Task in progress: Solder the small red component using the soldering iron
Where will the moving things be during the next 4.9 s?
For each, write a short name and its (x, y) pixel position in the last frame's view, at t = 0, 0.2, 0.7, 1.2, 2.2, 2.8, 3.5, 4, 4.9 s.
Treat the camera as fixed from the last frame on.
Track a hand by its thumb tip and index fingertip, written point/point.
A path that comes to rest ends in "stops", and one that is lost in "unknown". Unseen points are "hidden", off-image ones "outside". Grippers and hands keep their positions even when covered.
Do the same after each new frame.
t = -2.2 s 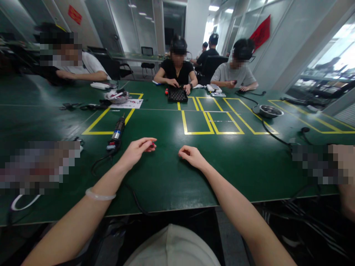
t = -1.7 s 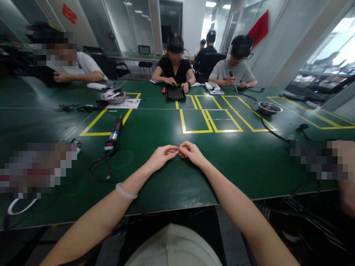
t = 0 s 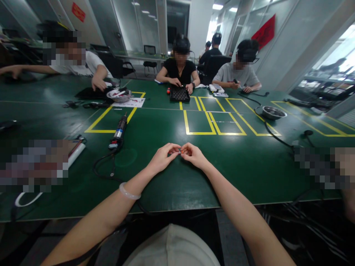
black and blue corded soldering iron: (119, 132) (119, 132) (119, 132) (119, 133) (179, 137) (182, 140) (182, 139) (182, 139) (169, 136)
left hand: (178, 153)/(182, 149) (177, 151)/(181, 148) (128, 142)/(117, 133) (126, 145)/(114, 141) (179, 151)/(173, 145) (180, 157)/(179, 146) (180, 156)/(179, 144) (184, 155)/(181, 141) (169, 150)/(165, 138)

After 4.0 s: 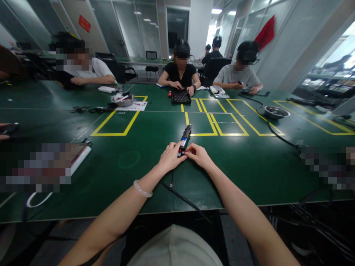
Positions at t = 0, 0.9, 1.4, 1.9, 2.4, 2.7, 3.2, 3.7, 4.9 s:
black and blue corded soldering iron: (184, 140) (171, 138) (127, 135) (119, 134) stops
left hand: (186, 156)/(183, 143) (171, 151)/(167, 140) (130, 145)/(123, 137) (123, 146)/(118, 143) (123, 146)/(117, 144) stops

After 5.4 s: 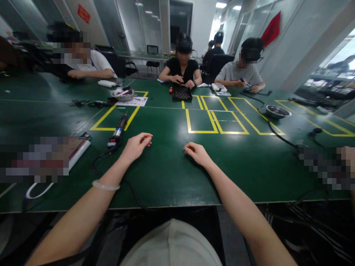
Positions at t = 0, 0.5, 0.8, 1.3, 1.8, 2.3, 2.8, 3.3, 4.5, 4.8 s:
small red component: (150, 140) (182, 150) stops
left hand: (150, 138)/(152, 136) (183, 151)/(187, 141) (183, 152)/(186, 144) (180, 147)/(182, 148) (182, 152)/(182, 149) (181, 151)/(181, 149) (182, 153)/(182, 147) (180, 152)/(181, 148) (180, 154)/(182, 152) (182, 154)/(182, 149)

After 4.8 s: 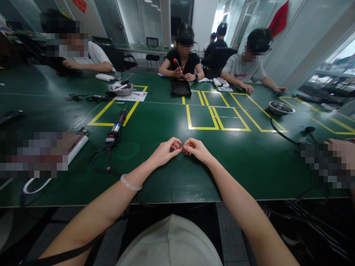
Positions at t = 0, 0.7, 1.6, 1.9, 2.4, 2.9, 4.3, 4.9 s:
black and blue corded soldering iron: (116, 126) (116, 126) (116, 126) (116, 126) (118, 126) (130, 129) (175, 136) (175, 136)
left hand: (182, 150)/(182, 145) (181, 149)/(182, 146) (181, 149)/(181, 148) (178, 146)/(178, 144) (118, 129)/(111, 130) (136, 132)/(126, 137) (179, 142)/(176, 135) (180, 147)/(185, 145)

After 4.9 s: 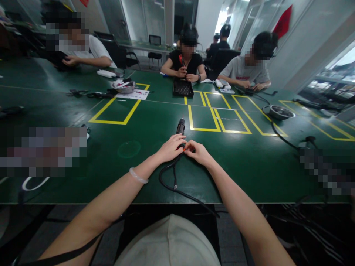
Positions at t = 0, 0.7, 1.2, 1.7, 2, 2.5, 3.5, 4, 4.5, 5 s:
black and blue corded soldering iron: (179, 137) (181, 136) (179, 137) (179, 136) (169, 133) (129, 125) (113, 123) (112, 126) stops
left hand: (182, 148)/(188, 146) (180, 148)/(187, 146) (186, 150)/(187, 148) (186, 151)/(185, 149) (175, 148)/(174, 147) (134, 139)/(135, 137) (123, 129)/(118, 127) (186, 146)/(187, 142) (186, 148)/(187, 145) (185, 146)/(184, 146)
right hand: (185, 152)/(186, 150) (184, 152)/(186, 151) (186, 152)/(185, 152) (189, 149)/(185, 149) (189, 148)/(185, 149) (188, 148)/(185, 149) (187, 149)/(184, 150) (188, 144)/(186, 146) stops

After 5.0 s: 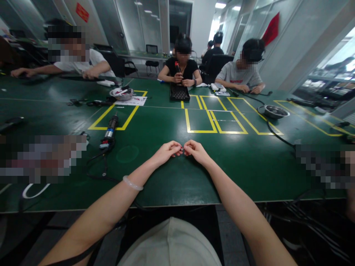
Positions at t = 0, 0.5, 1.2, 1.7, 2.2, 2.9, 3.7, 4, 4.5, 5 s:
left hand: (181, 148)/(181, 148) (182, 151)/(180, 148) (181, 150)/(180, 147) (180, 152)/(181, 148) (181, 154)/(180, 150) (182, 153)/(182, 147) (182, 152)/(182, 147) (182, 151)/(181, 148) (180, 150)/(181, 146) (135, 136)/(133, 130)

